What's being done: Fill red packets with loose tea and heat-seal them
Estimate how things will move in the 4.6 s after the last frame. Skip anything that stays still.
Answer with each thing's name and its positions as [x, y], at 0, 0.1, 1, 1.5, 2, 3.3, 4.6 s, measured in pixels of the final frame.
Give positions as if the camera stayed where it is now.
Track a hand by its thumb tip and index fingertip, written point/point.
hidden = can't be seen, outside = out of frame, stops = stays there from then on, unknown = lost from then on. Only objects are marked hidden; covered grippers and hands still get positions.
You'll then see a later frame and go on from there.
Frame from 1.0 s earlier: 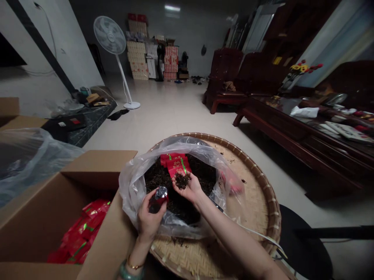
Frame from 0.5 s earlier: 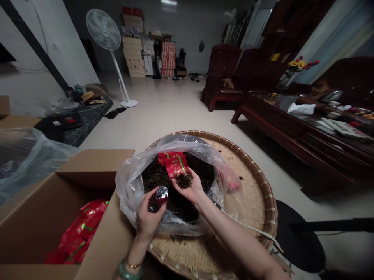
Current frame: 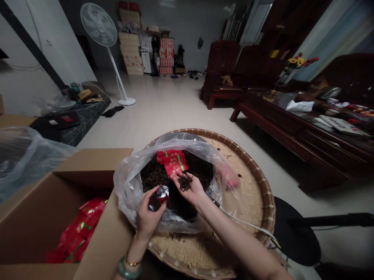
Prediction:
handful of loose tea leaves: [185, 183] [183, 189] [177, 182] hidden hidden hidden hidden
right hand: [185, 175]/[180, 171] [186, 178]/[181, 176] [180, 170]/[174, 172] [179, 172]/[170, 173] [173, 193]/[169, 180] [176, 192]/[172, 191] [172, 188]/[168, 181]

